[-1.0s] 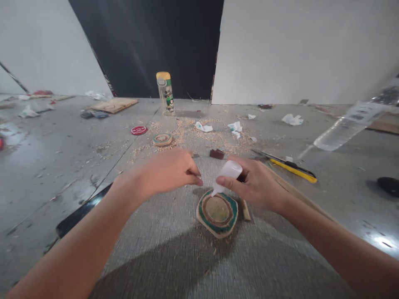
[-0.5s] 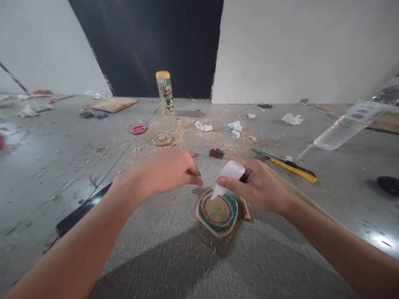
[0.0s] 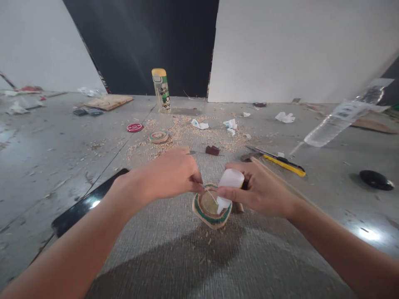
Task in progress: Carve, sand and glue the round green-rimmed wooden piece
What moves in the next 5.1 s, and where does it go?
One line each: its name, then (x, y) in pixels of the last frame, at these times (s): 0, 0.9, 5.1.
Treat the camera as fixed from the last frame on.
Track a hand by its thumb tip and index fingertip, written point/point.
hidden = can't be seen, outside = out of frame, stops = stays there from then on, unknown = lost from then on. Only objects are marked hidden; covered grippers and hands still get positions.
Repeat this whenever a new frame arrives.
small white glue bottle: (229, 186) (225, 187) (221, 174)
right hand: (215, 192)/(233, 196) (211, 193)/(230, 194) (209, 176)/(222, 181)

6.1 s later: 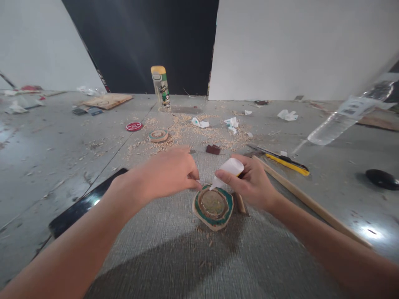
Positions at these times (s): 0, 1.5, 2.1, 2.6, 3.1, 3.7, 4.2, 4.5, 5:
small white glue bottle: (228, 172) (233, 172) (233, 174) (233, 177) (232, 179) (231, 184) (229, 188) (228, 190) (226, 190)
left hand: (204, 186)/(190, 190) (207, 185)/(200, 191) (207, 185)/(198, 190) (205, 184)/(198, 189) (206, 186)/(196, 191) (208, 189)/(196, 195) (203, 192)/(187, 200) (206, 194)/(183, 198) (208, 196)/(184, 198)
right hand: (216, 172)/(231, 179) (220, 174)/(234, 178) (220, 177)/(236, 181) (220, 182)/(238, 185) (218, 186)/(236, 189) (217, 189)/(237, 193) (215, 194)/(235, 197) (214, 196)/(233, 198) (212, 198)/(231, 198)

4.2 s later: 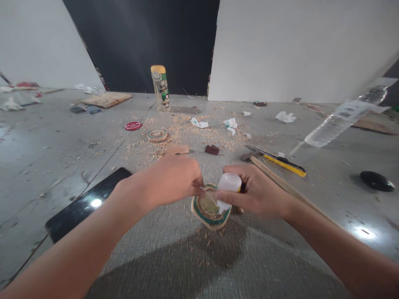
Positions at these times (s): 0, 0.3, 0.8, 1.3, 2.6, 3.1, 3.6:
small white glue bottle: (228, 189) (226, 190) (225, 190) (224, 190) (229, 183) (243, 169) (252, 162)
left hand: (202, 192)/(186, 200) (205, 194)/(182, 198) (207, 196)/(183, 198) (204, 196)/(183, 198) (204, 190)/(196, 194) (203, 180)/(191, 183) unknown
right hand: (214, 194)/(233, 197) (213, 196)/(232, 198) (211, 198)/(230, 198) (208, 198)/(229, 198) (215, 187)/(233, 188) (240, 158)/(247, 172) (254, 147)/(254, 167)

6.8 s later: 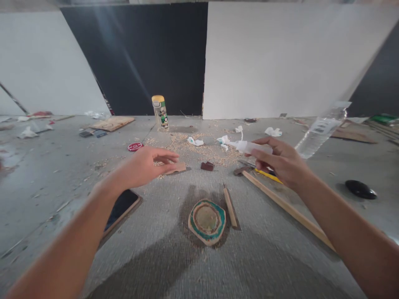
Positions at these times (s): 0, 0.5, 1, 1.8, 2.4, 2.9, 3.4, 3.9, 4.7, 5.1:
small white glue bottle: (251, 148) (243, 156) (242, 155) (231, 163) (232, 160) (230, 161) (229, 164) (227, 158) (154, 154) (135, 153)
left hand: (177, 166)/(181, 161) (187, 153)/(199, 135) (192, 163)/(211, 148) (196, 162)/(202, 159) (193, 158)/(195, 155) (194, 161)/(197, 158) (197, 164)/(200, 163) (184, 153)/(186, 155) (151, 167)/(147, 177) (137, 165)/(136, 169)
right hand: (249, 151)/(250, 147) (239, 161)/(238, 151) (237, 163)/(237, 149) (226, 168)/(225, 157) (228, 165)/(225, 154) (227, 168)/(225, 155) (224, 169)/(220, 160) (230, 155)/(224, 161) (243, 163)/(241, 170) (245, 149)/(243, 151)

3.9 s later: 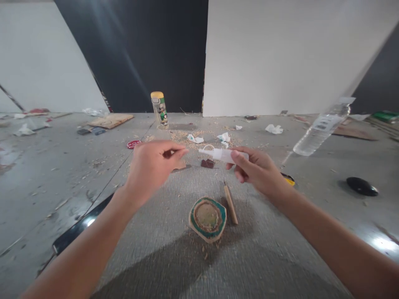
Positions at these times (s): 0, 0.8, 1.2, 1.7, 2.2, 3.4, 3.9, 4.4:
small white glue bottle: (228, 155) (153, 151) (133, 150) (130, 152) (164, 148) hidden hidden (15, 182)
crumpled white tissue with teal marks: (224, 139) (224, 139) (224, 139) (223, 141) (184, 133) (205, 176) (208, 174) (228, 144)
left hand: (184, 150)/(185, 152) (150, 164)/(146, 174) (135, 163)/(134, 166) (134, 163)/(133, 167) (166, 156)/(171, 154) unknown
right hand: (231, 152)/(225, 158) (244, 161)/(242, 168) (246, 146)/(243, 148) (221, 136)/(221, 134) (188, 137)/(188, 140) (213, 175)/(211, 178) (219, 177)/(215, 183) (234, 159)/(237, 163)

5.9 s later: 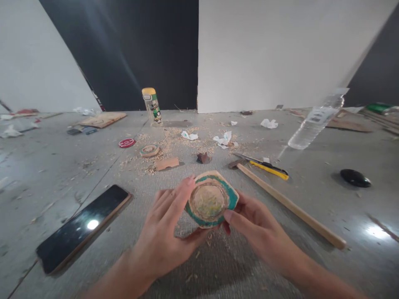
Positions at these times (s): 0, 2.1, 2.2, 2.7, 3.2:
round green-rimmed wooden piece: (211, 199) (192, 196) (191, 196) (190, 197) (189, 191)
left hand: (204, 220)/(197, 183) (187, 211)/(182, 178) (186, 212)/(182, 179) (185, 212)/(183, 180) (184, 204)/(176, 176)

